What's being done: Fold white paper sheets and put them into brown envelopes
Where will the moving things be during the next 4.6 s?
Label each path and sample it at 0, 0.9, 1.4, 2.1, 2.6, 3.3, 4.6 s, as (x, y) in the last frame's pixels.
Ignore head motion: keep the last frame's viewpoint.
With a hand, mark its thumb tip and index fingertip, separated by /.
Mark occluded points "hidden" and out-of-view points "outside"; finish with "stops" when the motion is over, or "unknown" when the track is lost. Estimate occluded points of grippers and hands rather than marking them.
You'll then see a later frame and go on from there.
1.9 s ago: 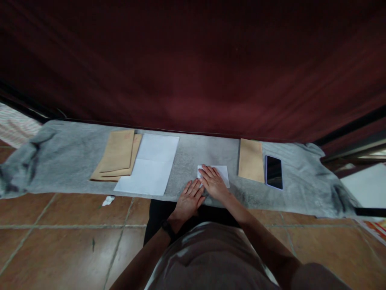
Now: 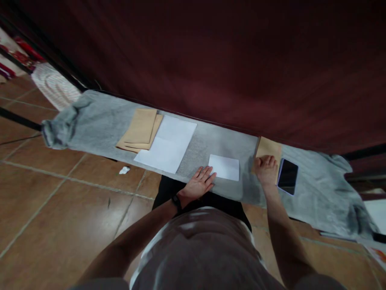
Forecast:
left hand: (212, 185)/(216, 175) (212, 187)/(216, 175) (213, 185)/(213, 172) (216, 172)/(215, 158) (215, 172)/(214, 159) (214, 172)/(213, 158) (214, 174)/(215, 161)
right hand: (259, 161)/(269, 156) (218, 183)/(217, 171) (224, 184)/(226, 172) (223, 182)/(225, 171) (223, 183)/(225, 171) (233, 164)/(229, 157) (224, 172)/(225, 163)

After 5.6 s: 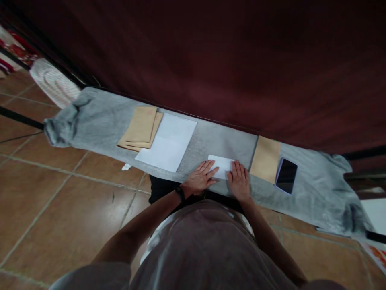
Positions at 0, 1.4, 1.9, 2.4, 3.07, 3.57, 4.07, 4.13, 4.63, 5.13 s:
folded white paper: (221, 168) (220, 167) (222, 166) (220, 161) (219, 161) (219, 161) (218, 162) (218, 162) (231, 161) (218, 162)
left hand: (216, 183)/(218, 168) (207, 175)/(213, 168) (211, 163)/(212, 165) (208, 161)/(209, 159) (206, 161)/(207, 156) (212, 170)/(209, 158) (210, 161)/(207, 153) (211, 162)/(208, 155) (218, 158)/(219, 155) (207, 161)/(207, 150)
right hand: (229, 174)/(233, 163) (224, 180)/(230, 168) (236, 173)/(232, 170) (235, 160)/(234, 159) (214, 177)/(216, 166) (219, 177)/(225, 166) (223, 178)/(230, 167) (223, 177)/(230, 167) (233, 169)/(229, 160) (225, 175)/(217, 175)

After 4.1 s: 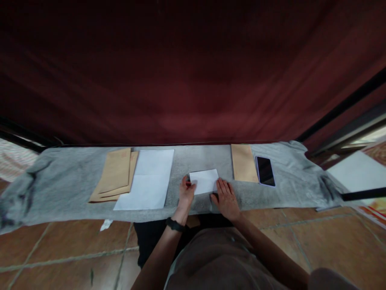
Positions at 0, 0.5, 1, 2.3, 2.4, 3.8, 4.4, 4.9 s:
folded white paper: (204, 181) (214, 176) (205, 182) stops
left hand: (197, 183)/(193, 177) (201, 178)/(201, 174) (194, 184)/(191, 173) (202, 193)/(199, 180) (202, 194)/(199, 180) (192, 189)/(196, 182) (197, 184)/(197, 175) (202, 194)/(200, 182)
right hand: (213, 194)/(217, 181) (217, 183)/(212, 175) (213, 191)/(206, 194) (212, 180)/(208, 173) (210, 177)/(207, 170) (215, 181)/(216, 179) (213, 186)/(216, 187) (206, 188)/(202, 178)

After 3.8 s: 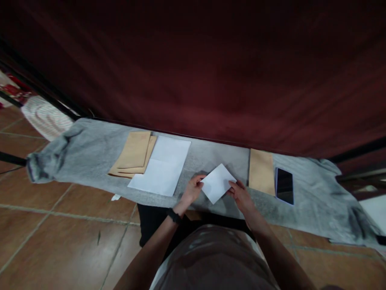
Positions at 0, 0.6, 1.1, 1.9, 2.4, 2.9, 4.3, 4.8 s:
brown envelope: (134, 149) (134, 149) (134, 149) (133, 150) (120, 160) (156, 168) (169, 168) (169, 168)
left hand: (203, 185)/(208, 179) (209, 181)/(211, 172) (212, 192)/(212, 180) (134, 163)/(119, 155) (120, 173)/(117, 172) (171, 176)/(162, 183) (185, 222)/(188, 218) (185, 224)/(189, 222)
right hand: (229, 183)/(229, 181) (225, 187)/(227, 188) (216, 187)/(215, 176) stops

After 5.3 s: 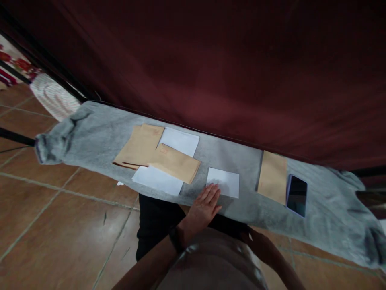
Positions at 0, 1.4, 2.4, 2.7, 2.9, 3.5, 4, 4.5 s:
brown envelope: (175, 163) (175, 163) (175, 163) (175, 162) (177, 162) (186, 172) (191, 174) (194, 178)
left hand: (220, 209)/(221, 194) (219, 197)/(213, 178) (189, 182)/(183, 162) (189, 183)/(184, 159) (189, 183)/(190, 157) (197, 185)/(201, 159) (201, 188)/(209, 168) (194, 192)/(203, 170)
right hand: (241, 232)/(239, 237) (230, 196)/(235, 182) (196, 173)/(195, 174) (197, 172)/(197, 172) (202, 169)/(202, 171) (216, 174)/(215, 169) (212, 179)/(209, 175) unknown

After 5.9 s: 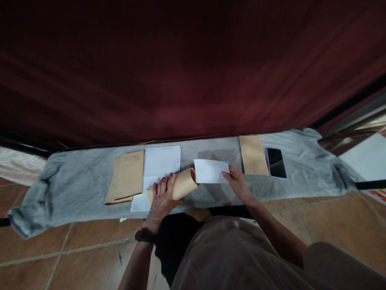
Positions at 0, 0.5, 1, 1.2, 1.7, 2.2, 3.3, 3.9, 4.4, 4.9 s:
brown envelope: (174, 186) (171, 187) (176, 184) (181, 183) (190, 182) (192, 181) (201, 166) (202, 168) stops
left hand: (179, 198)/(174, 175) (178, 197)/(172, 175) (182, 195)/(175, 172) (187, 195)/(180, 172) (195, 194)/(190, 170) (195, 194)/(190, 170) (209, 184)/(205, 182) (198, 188)/(194, 178) (209, 162)/(206, 151) (210, 162)/(210, 153)
right hand: (223, 174)/(221, 172) (220, 176)/(216, 175) (220, 168)/(219, 171) (216, 172)/(217, 176) (211, 175)/(207, 177) (213, 178)/(208, 175) (215, 178)/(214, 175) (217, 190)/(211, 182) stops

